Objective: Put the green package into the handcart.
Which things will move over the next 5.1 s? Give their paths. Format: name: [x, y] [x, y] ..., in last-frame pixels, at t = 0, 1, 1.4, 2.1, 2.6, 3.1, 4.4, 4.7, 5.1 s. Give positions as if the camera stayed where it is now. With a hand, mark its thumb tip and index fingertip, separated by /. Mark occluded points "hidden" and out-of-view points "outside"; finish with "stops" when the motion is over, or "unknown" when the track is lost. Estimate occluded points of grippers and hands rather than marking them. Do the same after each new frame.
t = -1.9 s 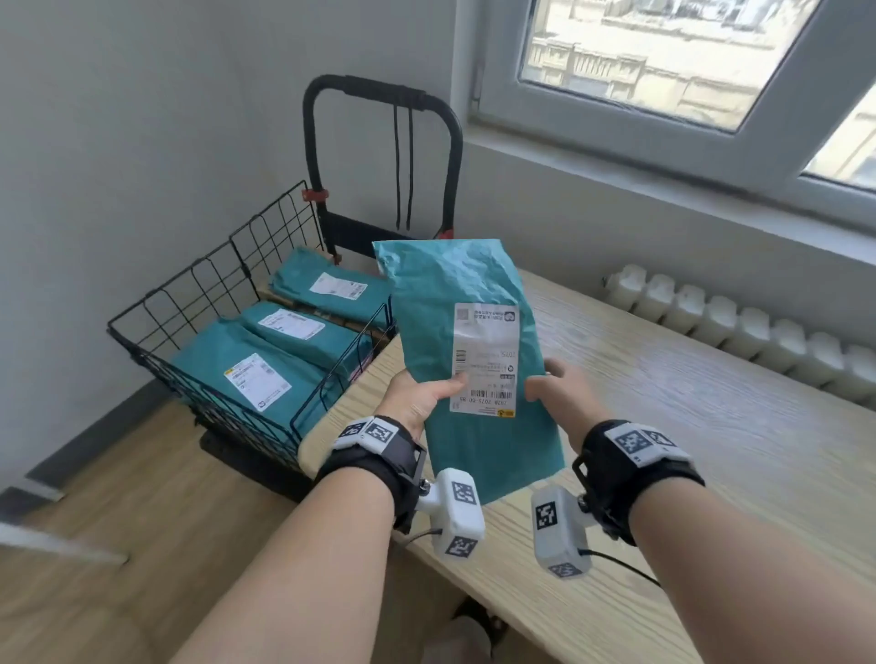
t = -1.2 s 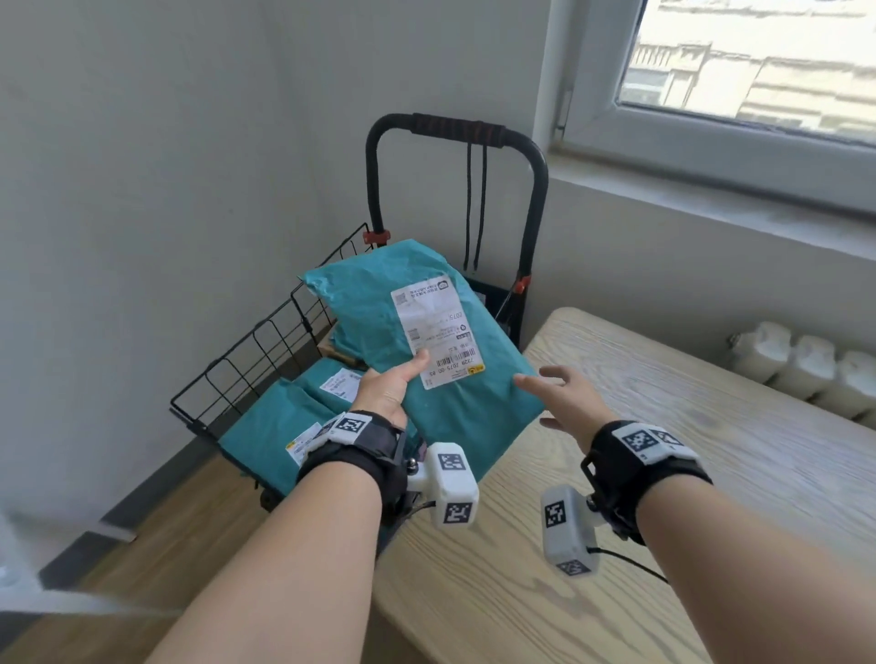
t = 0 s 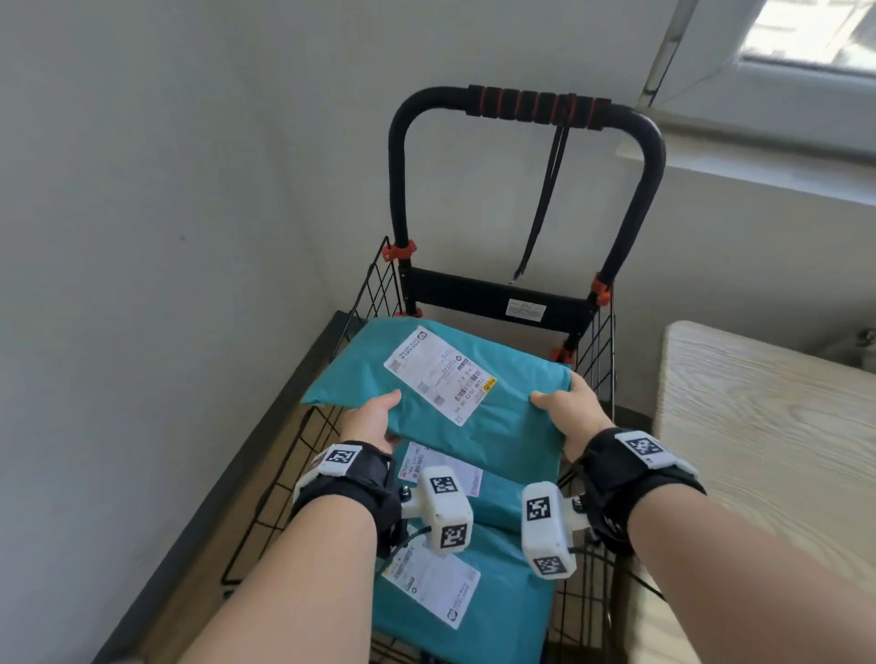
green mailer package with yellow-marked label: [445, 390] [441, 459] [456, 472] [447, 464] stops
left hand: [408, 391]/[403, 393] [443, 422]/[433, 426] [450, 469]/[438, 434] [453, 452]/[453, 434] [520, 436]/[521, 426] [683, 487]/[683, 480] outside outside outside
right hand: [530, 396]/[535, 379] [517, 455]/[520, 426] [542, 450]/[552, 427] [518, 453]/[519, 445] [575, 451]/[570, 440] [769, 527]/[760, 525] outside outside outside

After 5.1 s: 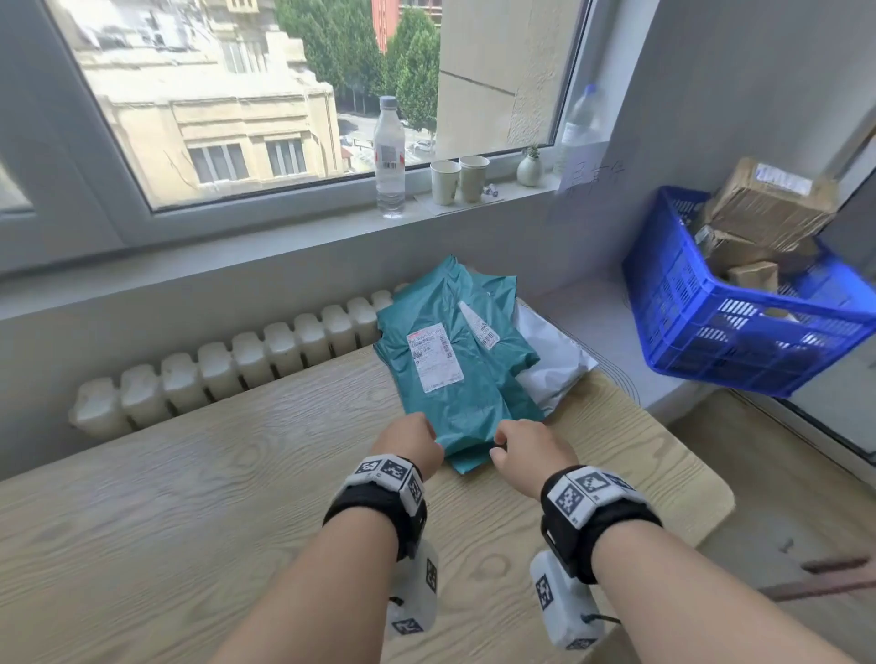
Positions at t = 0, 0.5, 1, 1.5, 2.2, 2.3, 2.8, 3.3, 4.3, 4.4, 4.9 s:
green mailer package with red-marked label: [445, 376] [445, 376] [442, 374] [438, 377] [405, 389] [390, 400] [242, 549] outside outside outside hidden
left hand: [430, 441]/[431, 434] [445, 399]/[420, 390] [455, 391]/[421, 391] [450, 399]/[418, 399] [411, 416]/[372, 417] [396, 425]/[351, 427] [241, 601]/[180, 600] outside outside outside unknown
right hand: [495, 443]/[498, 440] [497, 381]/[497, 373] [478, 363]/[479, 351] [460, 381]/[459, 376] [451, 379]/[439, 381] [438, 388]/[425, 391] [309, 514]/[280, 536] outside outside outside outside

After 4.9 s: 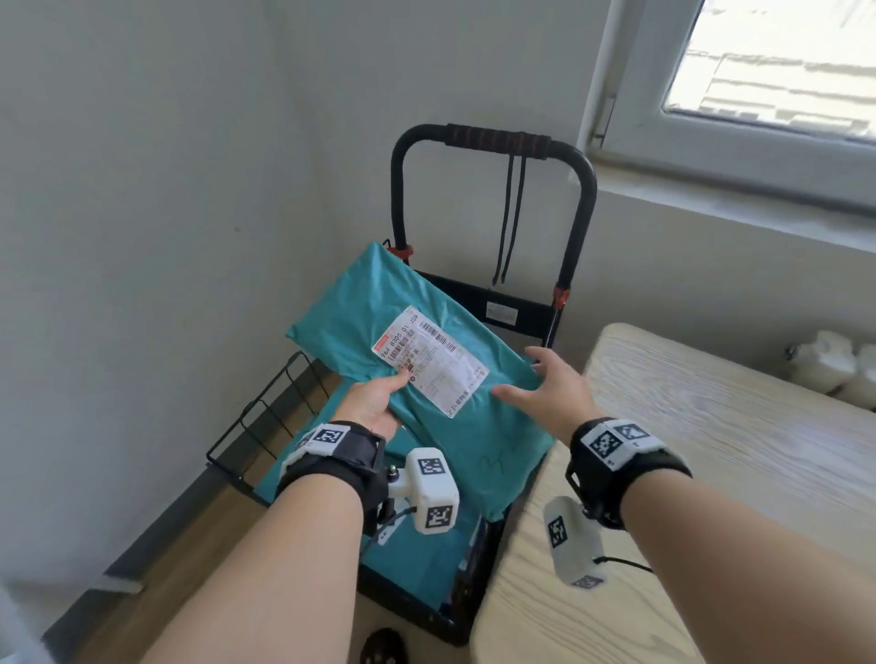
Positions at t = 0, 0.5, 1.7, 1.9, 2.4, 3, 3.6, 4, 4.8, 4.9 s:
green mailer package with red-marked label: [424, 376] [384, 396] [366, 492] stops
left hand: [412, 376]/[418, 372] [332, 369]/[307, 332] [353, 441]/[364, 433] [357, 454]/[368, 443] [384, 428]/[394, 418] [495, 427]/[507, 422] [764, 600]/[776, 561] outside outside outside
right hand: [493, 387]/[528, 348] [425, 397]/[421, 400] [418, 475]/[415, 480] [421, 457]/[414, 459] [427, 436]/[432, 426] [541, 438]/[546, 445] [869, 663]/outside outside outside outside

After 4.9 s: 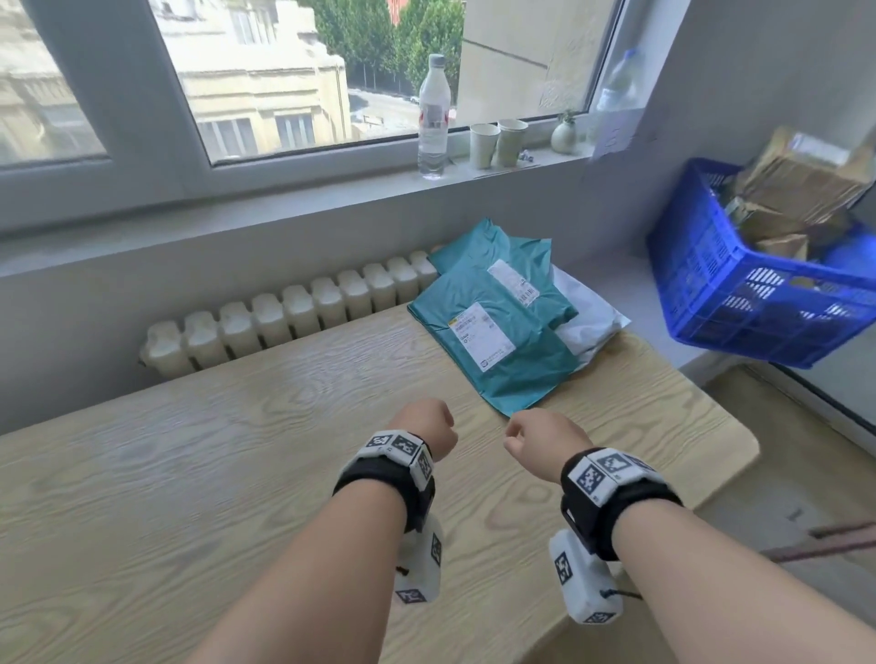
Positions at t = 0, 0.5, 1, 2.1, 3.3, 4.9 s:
flat green mailer package: [493, 337] [493, 337] [499, 336] [455, 357] [80, 663] outside
left hand: [446, 426]/[449, 418] [471, 365]/[470, 366] [486, 350]/[484, 345] [443, 364]/[439, 361] outside outside
right hand: [508, 436]/[510, 436] [534, 363]/[533, 362] [535, 315]/[531, 303] [489, 344]/[480, 342] [142, 640]/[148, 621] outside

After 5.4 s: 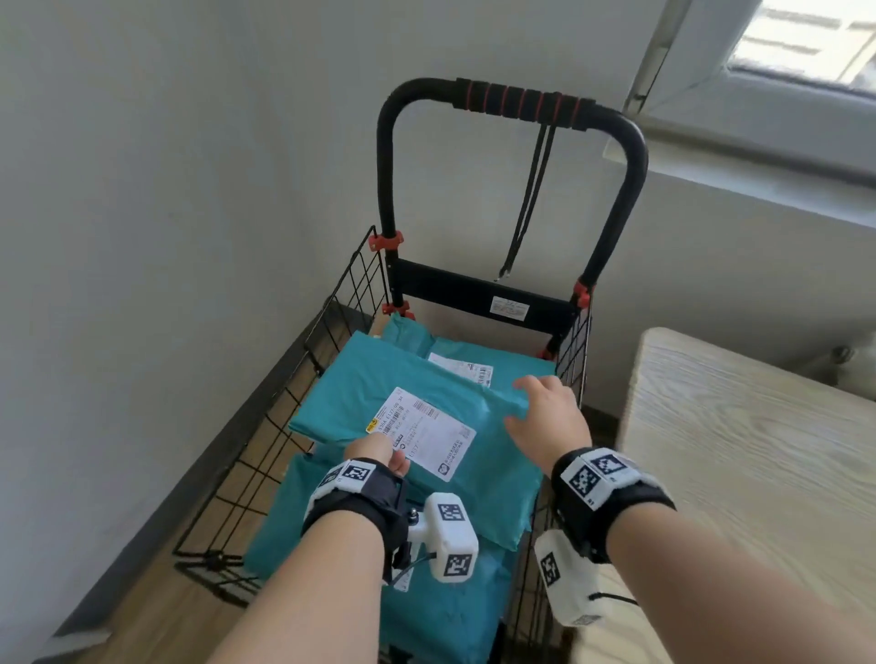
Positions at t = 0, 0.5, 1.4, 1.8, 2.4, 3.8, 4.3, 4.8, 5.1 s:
flat green mailer package: [424, 431] [422, 449] stops
left hand: [380, 445]/[387, 443] [388, 477]/[389, 487] [475, 434]/[481, 442] [619, 481]/[625, 481] outside outside outside outside outside
right hand: [510, 414]/[515, 381] [452, 478]/[442, 466] [523, 441]/[515, 437] [660, 498]/[646, 485] outside outside outside outside outside

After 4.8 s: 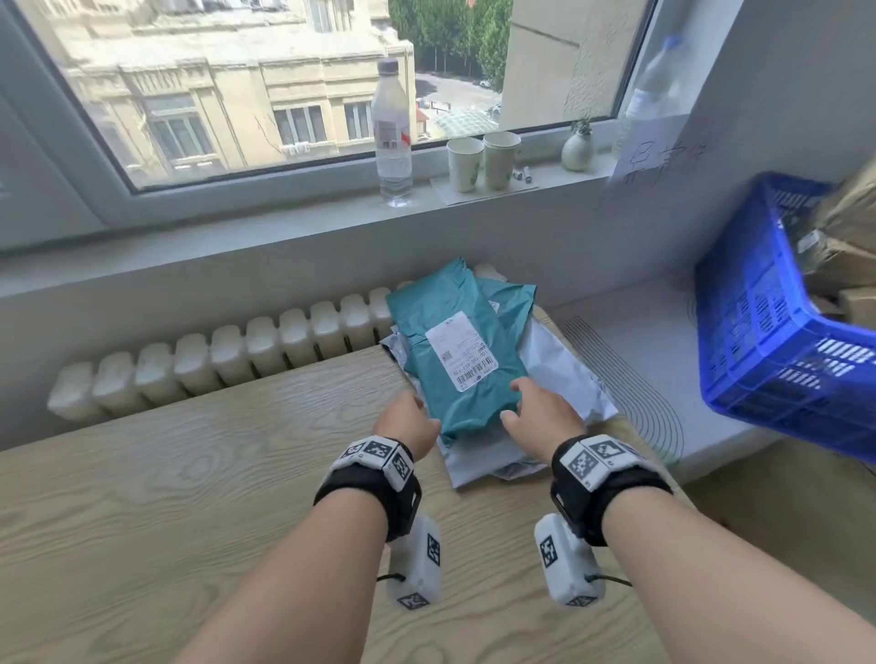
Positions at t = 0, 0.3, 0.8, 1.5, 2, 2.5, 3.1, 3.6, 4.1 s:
plump green mailer package: [458, 349] [458, 349] [457, 351] [427, 361] [326, 396] [3, 564] outside outside outside
left hand: [436, 419]/[421, 405] [450, 403]/[435, 394] [448, 415]/[446, 404] [399, 421]/[367, 419] [336, 440]/[325, 431] [66, 641]/[46, 622] outside outside outside
right hand: [507, 411]/[513, 390] [520, 381]/[533, 357] [490, 380]/[505, 371] [473, 395]/[463, 373] [417, 435]/[395, 420] [208, 566]/[195, 528] outside outside outside

